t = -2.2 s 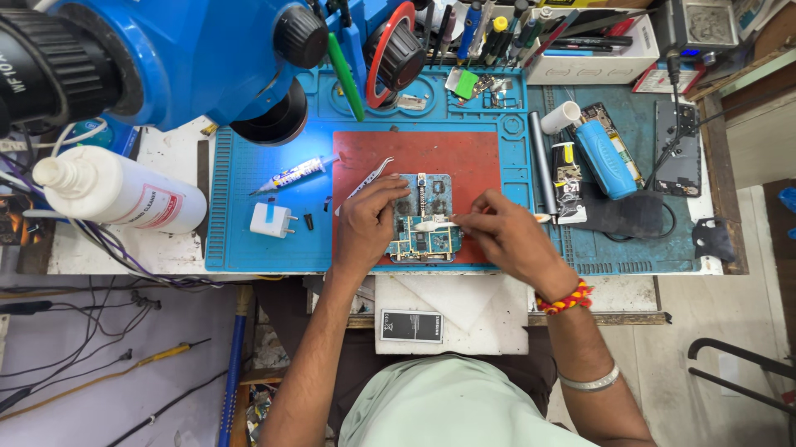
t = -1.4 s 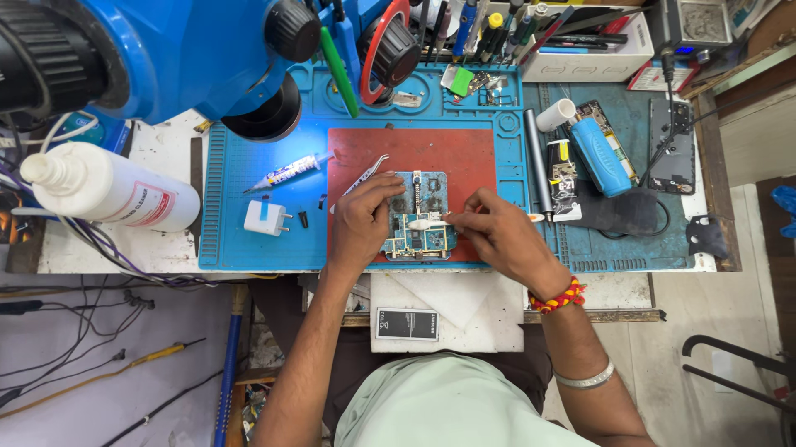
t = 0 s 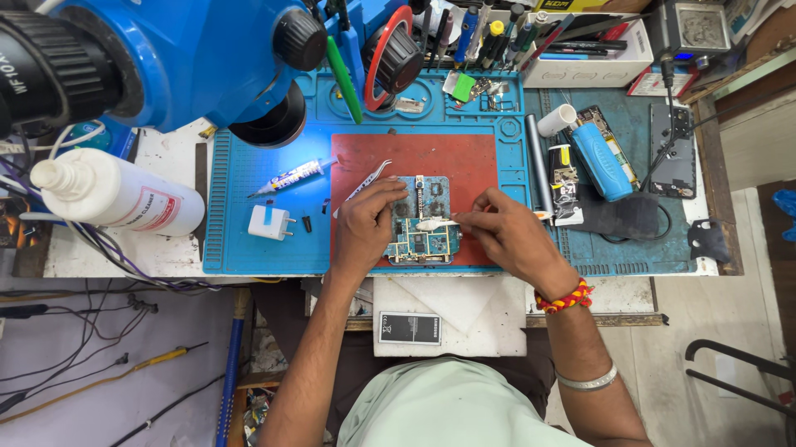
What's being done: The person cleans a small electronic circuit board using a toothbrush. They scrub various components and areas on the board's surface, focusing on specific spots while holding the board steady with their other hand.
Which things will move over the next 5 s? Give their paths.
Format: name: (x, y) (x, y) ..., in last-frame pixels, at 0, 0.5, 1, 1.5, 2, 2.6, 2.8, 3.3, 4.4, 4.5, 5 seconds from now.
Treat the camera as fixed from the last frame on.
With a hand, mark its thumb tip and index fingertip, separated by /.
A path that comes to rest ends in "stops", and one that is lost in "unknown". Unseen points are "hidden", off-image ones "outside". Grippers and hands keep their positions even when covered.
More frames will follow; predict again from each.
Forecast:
left hand: (387, 202)/(404, 193) (386, 203)/(404, 192) (387, 201)/(404, 192) (385, 201)/(403, 191) (385, 203)/(403, 192) (387, 201)/(404, 191) (386, 202)/(404, 192) (385, 205)/(404, 193) (402, 223)/(403, 206) (410, 238)/(405, 212) (397, 218)/(398, 200)

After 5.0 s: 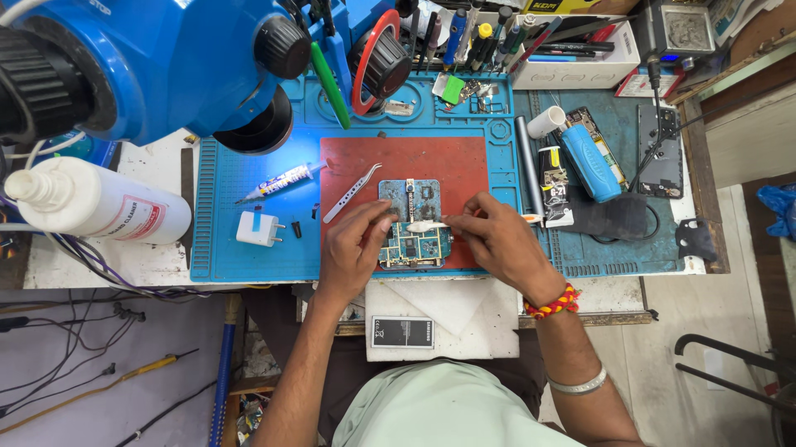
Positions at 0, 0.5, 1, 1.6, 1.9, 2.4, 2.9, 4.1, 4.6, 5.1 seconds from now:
left hand: (388, 221)/(389, 203) (387, 219)/(389, 203) (386, 215)/(387, 195) (391, 218)/(389, 196) (392, 219)/(390, 196) (393, 220)/(390, 198) (397, 226)/(390, 201) (405, 234)/(393, 201) (403, 233)/(392, 200) (400, 227)/(393, 202)
right hand: (466, 237)/(445, 222) (472, 238)/(449, 223) (466, 241)/(444, 226) (466, 240)/(444, 225) (466, 238)/(445, 223) (461, 238)/(439, 226) (462, 236)/(443, 224) (448, 236)/(439, 219) (461, 240)/(439, 223) (452, 240)/(442, 224)

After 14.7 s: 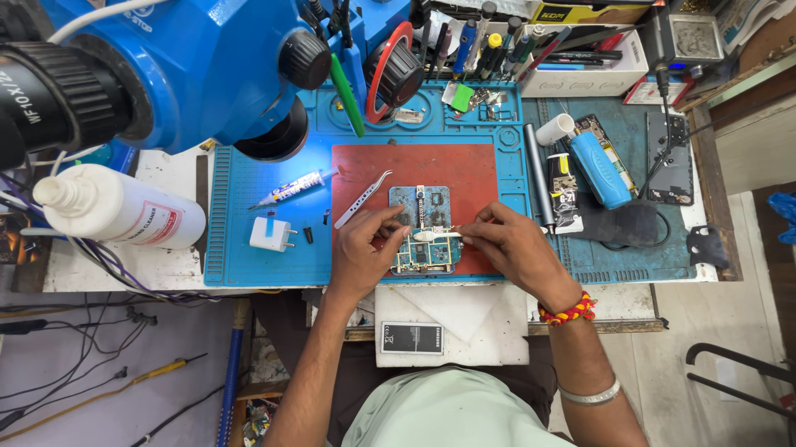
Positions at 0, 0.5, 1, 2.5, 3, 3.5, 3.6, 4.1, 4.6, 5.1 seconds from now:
left hand: (409, 231)/(403, 207) (415, 235)/(406, 209) (418, 237)/(406, 205) (402, 226)/(403, 206) (406, 227)/(404, 206) (419, 240)/(415, 232) (420, 240)/(414, 232) (406, 222)/(403, 205) (406, 224)/(405, 208) (406, 225)/(405, 211)
right hand: (467, 243)/(457, 229) (463, 246)/(456, 232) (465, 243)/(460, 230) (489, 240)/(493, 236) (503, 229)/(510, 222) (498, 229)/(500, 214) (490, 240)/(486, 225) (487, 240)/(480, 225) (485, 241)/(480, 228) (488, 236)/(487, 228)

